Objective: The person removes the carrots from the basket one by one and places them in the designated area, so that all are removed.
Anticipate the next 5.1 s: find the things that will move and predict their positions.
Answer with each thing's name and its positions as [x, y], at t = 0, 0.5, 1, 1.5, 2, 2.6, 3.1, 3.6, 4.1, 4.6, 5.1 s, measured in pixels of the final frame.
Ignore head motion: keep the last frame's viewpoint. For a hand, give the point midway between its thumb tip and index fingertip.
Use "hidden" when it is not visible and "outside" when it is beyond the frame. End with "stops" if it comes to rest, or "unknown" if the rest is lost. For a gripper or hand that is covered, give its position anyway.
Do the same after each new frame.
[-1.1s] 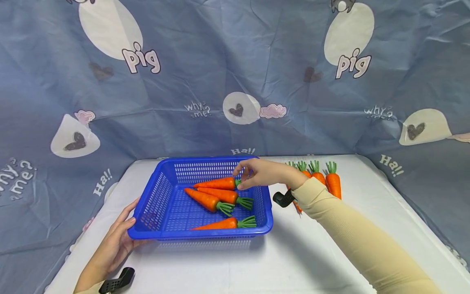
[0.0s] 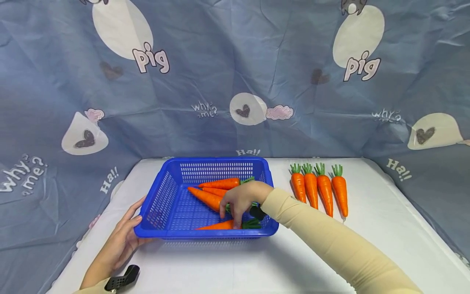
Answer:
orange carrot with green top: [225, 225] [219, 224] [214, 217] [210, 215] [210, 200] [223, 180] [235, 175] [248, 183] [252, 183] [269, 186] [297, 194]
right hand: [224, 224] [223, 224] [217, 218] [212, 219] [213, 204] [223, 186] [233, 180] [245, 189] [249, 190] [266, 193] [295, 200]

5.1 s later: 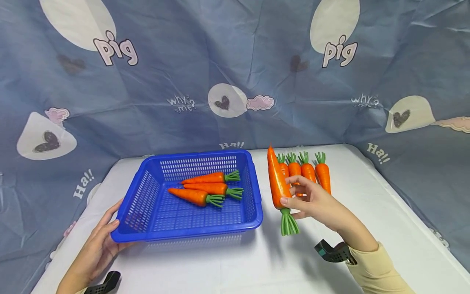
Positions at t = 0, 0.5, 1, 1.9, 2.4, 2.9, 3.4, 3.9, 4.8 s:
orange carrot with green top: [279, 186] [289, 205] [299, 217] [306, 240] [306, 242] [307, 242] [308, 243] [308, 245] [311, 237]
right hand: [278, 193] [290, 208] [300, 220] [300, 236] [300, 244] [300, 244] [300, 243] [305, 241] [298, 218]

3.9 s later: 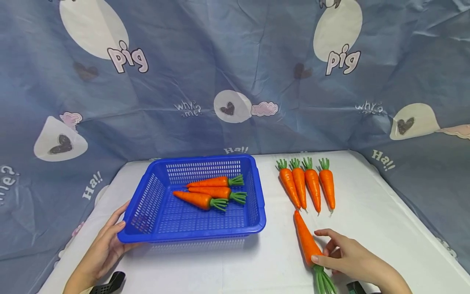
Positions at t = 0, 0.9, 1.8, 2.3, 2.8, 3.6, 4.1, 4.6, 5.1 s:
orange carrot with green top: [308, 245] [308, 234] stops
orange carrot with green top: [199, 200] [199, 200] [199, 200] [197, 201] [194, 201] [190, 204] [189, 206] [188, 207] [185, 207]
right hand: [308, 246] [301, 223] [217, 193] [194, 196] [192, 199] [192, 204] [191, 206] [189, 208] [186, 211]

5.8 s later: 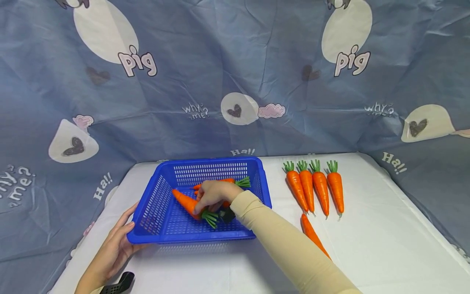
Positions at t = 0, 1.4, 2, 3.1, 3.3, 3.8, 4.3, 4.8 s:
orange carrot with green top: [191, 206] [210, 190] [225, 192] [243, 192] [249, 193] [261, 199] [271, 203] [286, 206]
right hand: [191, 209] [211, 195] [225, 198] [243, 198] [248, 201] [260, 205] [270, 209] [286, 211]

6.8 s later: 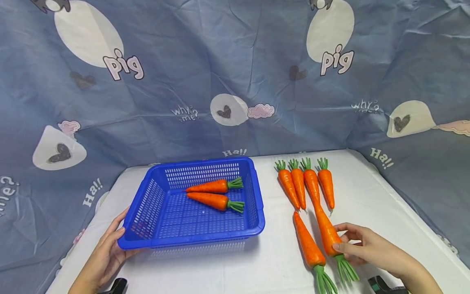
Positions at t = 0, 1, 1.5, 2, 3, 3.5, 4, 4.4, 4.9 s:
orange carrot with green top: [308, 245] [308, 245] [308, 245] [308, 245] [308, 245] [308, 245] [286, 244] [287, 245] [290, 245]
orange carrot with green top: [329, 237] [325, 245] [324, 246] [322, 245] [310, 218] stops
right hand: [328, 237] [324, 247] [323, 247] [322, 247] [320, 235] [291, 239] [276, 249] stops

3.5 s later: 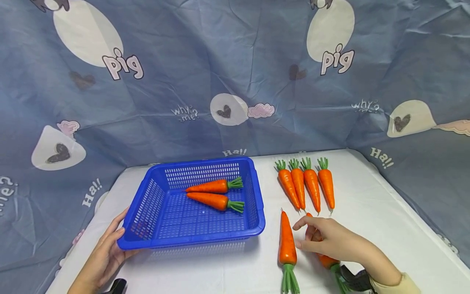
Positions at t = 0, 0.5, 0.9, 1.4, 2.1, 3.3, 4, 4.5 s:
orange carrot with green top: [287, 245] [287, 245] [288, 245] [291, 245] [300, 245] stops
right hand: [291, 239] [277, 249] [280, 251] [278, 250] [292, 251] [273, 228] [243, 201] [223, 197]

